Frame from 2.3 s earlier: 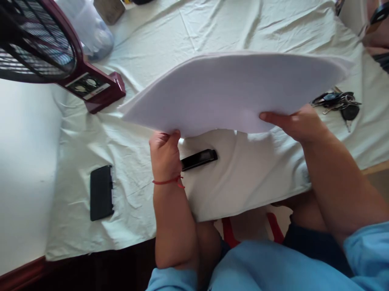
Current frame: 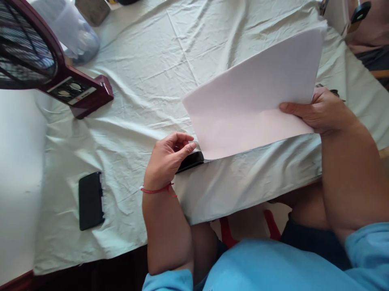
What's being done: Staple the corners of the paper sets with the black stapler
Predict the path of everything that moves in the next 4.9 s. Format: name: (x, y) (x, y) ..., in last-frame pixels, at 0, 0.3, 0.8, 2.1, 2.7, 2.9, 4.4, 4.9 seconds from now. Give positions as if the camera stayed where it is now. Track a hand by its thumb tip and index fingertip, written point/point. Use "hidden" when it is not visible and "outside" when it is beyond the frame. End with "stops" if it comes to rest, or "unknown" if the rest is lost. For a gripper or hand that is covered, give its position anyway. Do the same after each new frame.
stack of white paper sheets: (255, 99) (257, 100) (250, 106) (235, 85) (240, 72) (238, 75) (227, 96) (218, 104)
left hand: (198, 144)/(193, 142) (199, 148)/(197, 144) (200, 154)/(200, 156) (184, 126)/(178, 143) (187, 129)/(174, 140) (180, 124)/(171, 145) (173, 131)/(161, 139) (167, 133)/(159, 136)
right hand: (276, 107)/(280, 105) (279, 108)/(282, 106) (270, 109)/(274, 108) (264, 94)/(269, 88) (267, 89)/(276, 83) (266, 88)/(275, 85) unknown

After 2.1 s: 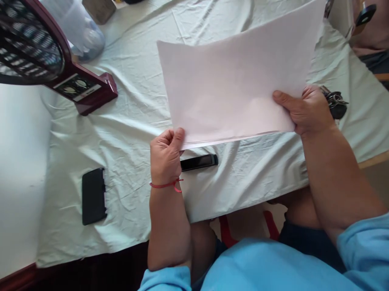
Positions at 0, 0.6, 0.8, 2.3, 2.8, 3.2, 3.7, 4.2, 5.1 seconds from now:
stack of white paper sheets: (240, 85) (246, 72) (243, 75) (231, 96) (222, 103) (228, 115) (231, 81) (236, 71) (244, 88)
left hand: (189, 124)/(182, 141) (191, 127)/(178, 138) (185, 122)/(175, 142) (178, 129)/(165, 136) (171, 131)/(163, 134) (173, 136)/(165, 134) (169, 117)/(169, 134) (173, 112)/(173, 133) (193, 131)/(185, 139)
right hand: (269, 94)/(273, 89) (271, 90)/(281, 84) (271, 88)/(279, 86) unknown

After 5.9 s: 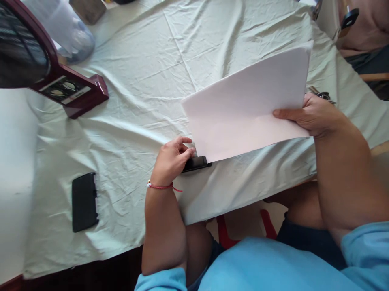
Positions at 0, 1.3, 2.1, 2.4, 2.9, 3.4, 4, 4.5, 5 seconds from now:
stack of white paper sheets: (250, 109) (250, 78) (233, 87) (238, 80) (234, 88) (233, 82) (223, 65) (230, 103) (219, 105)
left hand: (194, 149)/(194, 145) (187, 134)/(179, 142) (182, 130)/(174, 141) (185, 131)/(173, 140) (171, 124)/(168, 135) (184, 130)/(175, 139) (146, 120)/(162, 136) (169, 131)/(160, 138) (161, 128)/(155, 137)
right hand: (270, 113)/(274, 113) (269, 100)/(279, 88) (259, 99)/(270, 88) (260, 98)/(273, 89) (258, 99)/(269, 89) (259, 99)/(271, 92) (262, 98)/(275, 85) unknown

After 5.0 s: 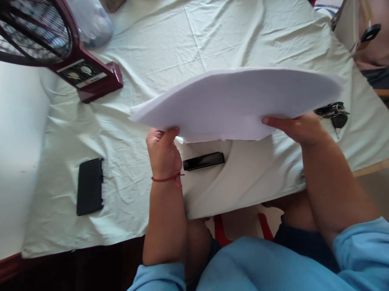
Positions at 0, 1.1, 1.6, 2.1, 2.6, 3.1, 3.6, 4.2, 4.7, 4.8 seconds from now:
stack of white paper sheets: (237, 103) (238, 113) (238, 101) (245, 66) (246, 72) (243, 85) (241, 95) (244, 94) (265, 94) (265, 99)
left hand: (178, 120)/(169, 129) (179, 124)/(174, 133) (185, 121)/(178, 127) (182, 111)/(179, 131) (188, 113)/(178, 126) (196, 127)/(182, 117) (188, 131)/(183, 123) (193, 133)/(184, 124) (202, 130)/(195, 126) (206, 134)/(201, 130)
right hand: (260, 122)/(270, 103) (258, 124)/(265, 115) (261, 115)/(273, 101) (272, 102)/(286, 90) (272, 103)/(285, 96) (268, 108)/(277, 99) (268, 113)/(271, 104) (272, 112)/(275, 104) (282, 111)/(287, 101) (283, 112)/(288, 105)

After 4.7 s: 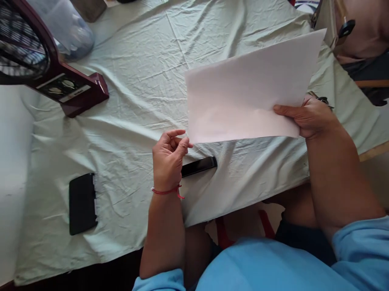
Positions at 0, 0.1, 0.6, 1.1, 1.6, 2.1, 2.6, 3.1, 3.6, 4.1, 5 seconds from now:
stack of white paper sheets: (250, 95) (252, 99) (257, 107) (268, 111) (266, 115) (263, 117) (257, 115) (254, 86) (222, 97) (219, 101) (218, 88)
left hand: (192, 136)/(185, 132) (196, 140)/(191, 136) (197, 140)/(196, 143) (197, 139)/(197, 144) (198, 139)/(197, 145) (199, 139)/(198, 145) (197, 145)/(204, 142) (199, 142)/(201, 143) (176, 128)/(173, 132) (183, 135)/(174, 136) (173, 127)/(166, 142)
right hand: (269, 110)/(274, 100) (271, 111)/(275, 103) (276, 117)/(284, 114) (288, 118)/(291, 113) (287, 121)/(291, 117) (283, 122)/(288, 120) (278, 120)/(284, 118) (271, 102)/(279, 97) (245, 108)/(253, 102) (246, 106)/(250, 101) (247, 104)/(256, 95)

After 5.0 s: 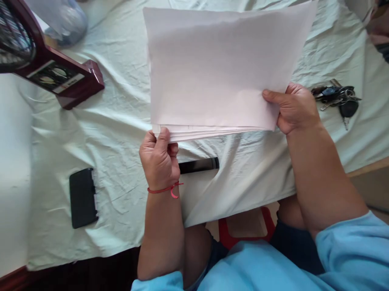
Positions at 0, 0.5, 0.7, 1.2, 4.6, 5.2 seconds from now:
stack of white paper sheets: (222, 74) (223, 71) (223, 72) (215, 80) (234, 110) (211, 82)
left hand: (170, 121)/(163, 138) (168, 122)/(159, 143) (162, 120)/(159, 143) (152, 121)/(160, 137) (185, 131)/(182, 141) (149, 118)/(160, 126)
right hand: (256, 95)/(266, 84) (255, 93)/(267, 84) (255, 95)/(266, 85) (254, 97)/(261, 86) (258, 94)/(262, 94) (249, 95)/(259, 93)

